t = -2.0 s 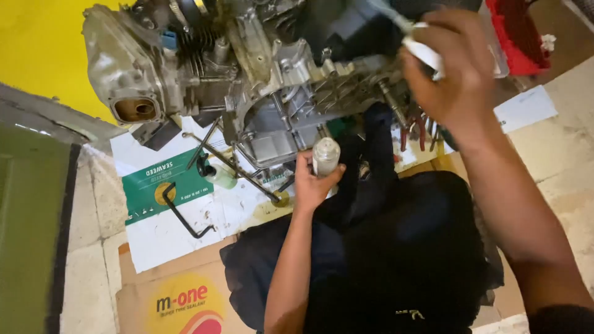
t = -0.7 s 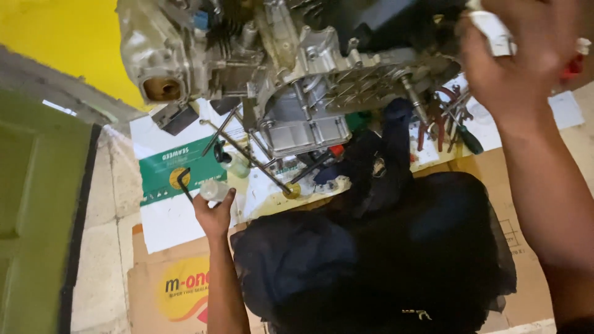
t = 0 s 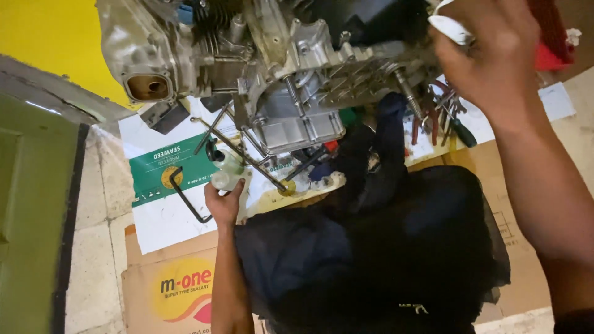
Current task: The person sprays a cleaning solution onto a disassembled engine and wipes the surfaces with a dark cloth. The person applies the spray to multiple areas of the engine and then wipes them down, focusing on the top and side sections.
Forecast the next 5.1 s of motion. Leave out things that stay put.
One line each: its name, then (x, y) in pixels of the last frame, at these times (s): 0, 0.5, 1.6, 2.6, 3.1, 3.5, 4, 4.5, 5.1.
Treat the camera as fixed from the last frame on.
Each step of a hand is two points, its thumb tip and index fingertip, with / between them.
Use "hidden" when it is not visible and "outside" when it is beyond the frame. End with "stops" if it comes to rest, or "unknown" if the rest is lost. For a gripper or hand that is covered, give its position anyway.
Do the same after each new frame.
translucent plastic bottle: (226, 180) (242, 173) (238, 178) (184, 159) (184, 158) (192, 155) stops
white trigger spray head with tube: (450, 27) (440, 29) (453, 19) (505, 15) (494, 26) (466, 33) (408, 99) (406, 61) (467, 5)
left hand: (240, 181)/(225, 180) (256, 178)/(243, 172) (256, 182)/(237, 173) (201, 157)/(179, 163) (202, 158)/(178, 160) (196, 179)/(174, 188) (361, 126)/(356, 97) (371, 107)/(369, 100) (357, 108)/(369, 112)
right hand: (440, 25)/(447, 13) (427, 29)/(437, 13) (438, 15)/(445, 0) (493, 8)/outside (476, 20)/(493, 9) (448, 33)/(459, 22) (402, 110)/(401, 89) (374, 77)/(376, 80) (425, 24)/(428, 35)

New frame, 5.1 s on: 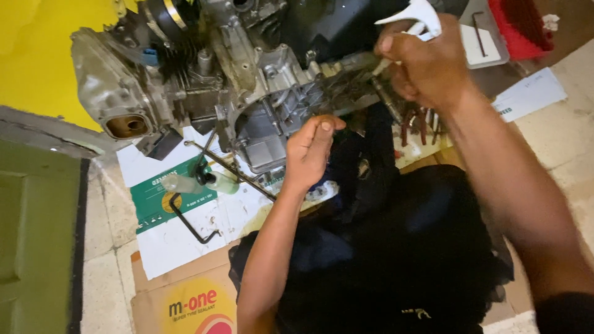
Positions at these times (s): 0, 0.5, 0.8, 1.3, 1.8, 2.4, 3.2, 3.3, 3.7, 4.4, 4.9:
white trigger spray head with tube: (416, 19) (359, 53) (353, 43) (352, 30) (363, 23) (364, 21) (362, 25) (365, 26) (366, 27) (359, 28) (343, 45)
left hand: (327, 126)/(342, 127) (345, 105)/(343, 97) (341, 90)/(343, 86) (340, 81)/(343, 75) (352, 78)/(355, 78) (356, 78)/(359, 60) (357, 87)/(354, 69) (357, 89)/(352, 69) (352, 95)/(349, 77) (337, 103)/(340, 93) (335, 105)/(339, 98)
right hand: (379, 40)/(384, 50) (334, 66)/(347, 85) (334, 44)/(330, 41) (334, 33)/(326, 27) (348, 9)/(339, 16) outside/(345, 30) outside/(339, 27) (362, 0)/(349, 41) (359, 5)/(349, 43) (358, 4)/(338, 30) (343, 31)/(327, 29)

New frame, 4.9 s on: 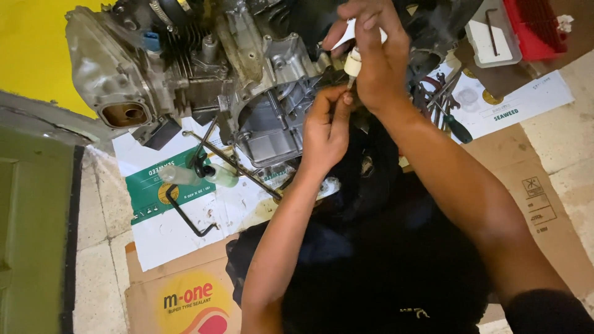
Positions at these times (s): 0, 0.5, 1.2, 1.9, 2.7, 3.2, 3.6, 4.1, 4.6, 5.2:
translucent plastic bottle: (178, 175) (178, 175) (178, 175) (178, 175) (178, 175) (177, 175) (171, 195) (286, 186) (304, 150) (311, 134)
white trigger spray head with tube: (360, 37) (366, 37) (375, 35) (400, 20) (382, 54) (371, 19) (374, 38) (464, 74) (380, 53) (310, 86)
left hand: (346, 100)/(350, 93) (350, 102)/(356, 91) (352, 98)/(356, 97) (330, 141)/(338, 139) (202, 192)/(168, 188) (189, 169)/(173, 173) (182, 183)/(163, 188) (310, 186)/(285, 169) (325, 150)/(301, 132) (336, 136)/(314, 106)
right hand: (365, 21)/(346, 18) (379, 22)/(358, 19) (386, 14)/(366, 20) outside/(369, 17) (364, 48)/(349, 36) outside/(364, 10) (413, 33)/(369, 5) (518, 97)/(440, 56) (400, 39)/(363, 21) (306, 92)/(278, 86)

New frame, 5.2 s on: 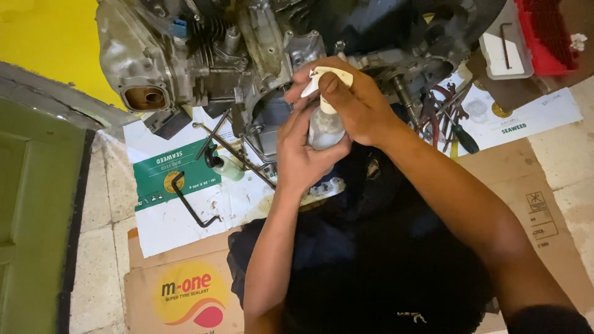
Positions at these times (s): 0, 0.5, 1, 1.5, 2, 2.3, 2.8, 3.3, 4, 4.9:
translucent plastic bottle: (326, 129) (326, 127) (332, 128) (335, 125) (334, 124) (327, 119) (331, 124) (337, 127) (344, 133) (353, 164)
white trigger spray head with tube: (329, 82) (333, 81) (341, 77) (345, 75) (344, 72) (334, 70) (340, 77) (348, 79) (353, 92) (368, 129)
left hand: (347, 134)/(329, 103) (349, 132)/(327, 105) (349, 130)/(329, 105) (357, 133)/(333, 106) (351, 125)/(331, 103) (343, 124)/(327, 98) (354, 127)/(326, 96) (355, 130)/(334, 103) (368, 136)/(338, 110) (367, 155)/(357, 144)
right hand: (326, 86)/(297, 80) (329, 107)/(307, 76) (316, 127)/(330, 90) (350, 94)/(328, 77) (322, 100)/(352, 53) (333, 103)/(338, 56) (330, 110)/(354, 43) (332, 111)/(353, 53) (350, 117)/(360, 62) (347, 148)/(356, 105)

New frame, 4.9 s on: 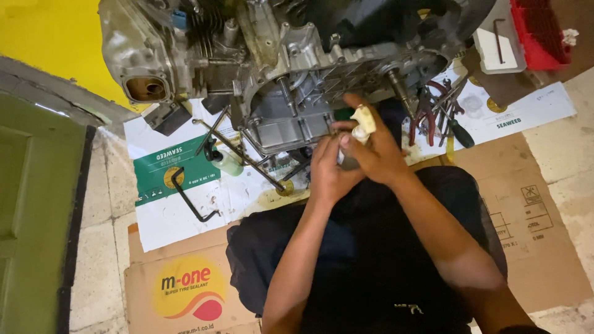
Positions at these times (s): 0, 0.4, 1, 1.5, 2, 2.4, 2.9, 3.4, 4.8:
translucent plastic bottle: (348, 154) (340, 164) (380, 137) (403, 139) (394, 143) (368, 152) (330, 145) (329, 153) (328, 147)
white trigger spray head with tube: (363, 122) (345, 121) (392, 85) (420, 83) (404, 93) (363, 116) (325, 101) (330, 103) (333, 107)
dark navy cloth: (388, 130) (388, 130) (388, 130) (368, 148) (272, 192) (218, 213) (212, 214) (205, 217) (205, 217)
left hand: (363, 147)/(353, 136) (360, 180)/(341, 157) (394, 184)/(369, 131) (386, 178)/(388, 165) (263, 192)/(256, 178) (200, 215)/(194, 213) (200, 232)/(191, 224) (356, 175)/(320, 144) (348, 160)/(326, 141)
right hand: (342, 139)/(351, 98) (336, 136)/(345, 99) (388, 101)/(396, 65) (423, 96)/(430, 57) (404, 106)/(411, 72) (365, 130)/(363, 100) (319, 113)/(321, 89) (308, 115)/(319, 104) (313, 115)/(325, 116)

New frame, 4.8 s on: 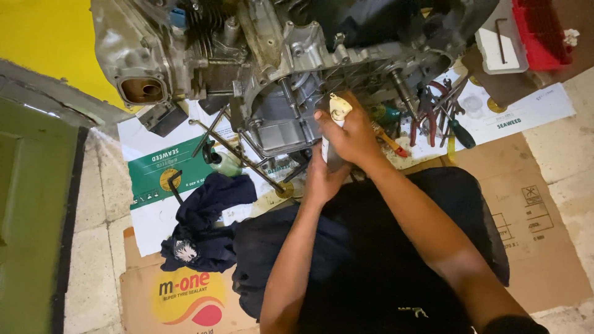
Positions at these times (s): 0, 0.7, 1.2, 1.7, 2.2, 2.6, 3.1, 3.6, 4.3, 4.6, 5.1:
white trigger spray head with tube: (339, 107) (339, 102) (337, 96) (342, 89) (351, 78) (339, 82) (319, 103) (319, 121) (320, 123) (325, 127) (335, 114)
left hand: (353, 161)/(329, 142) (353, 163)/(330, 140) (348, 162)/(328, 143) (348, 164)/(326, 144) (342, 163)/(319, 138) (345, 167)/(324, 143) (345, 167)/(328, 144) (344, 168)/(328, 147) (345, 170)/(330, 149) (344, 168)/(327, 146) (350, 165)/(325, 146)
right hand: (318, 116)/(330, 116) (322, 110)/(330, 111) (323, 99)/(329, 95) (327, 94)/(331, 99) (333, 80)/(336, 94) (312, 94)/(336, 82) (306, 123)/(319, 101) (305, 139)/(315, 124) (304, 141)/(319, 128) (304, 142)/(321, 132) (310, 136)/(324, 105)

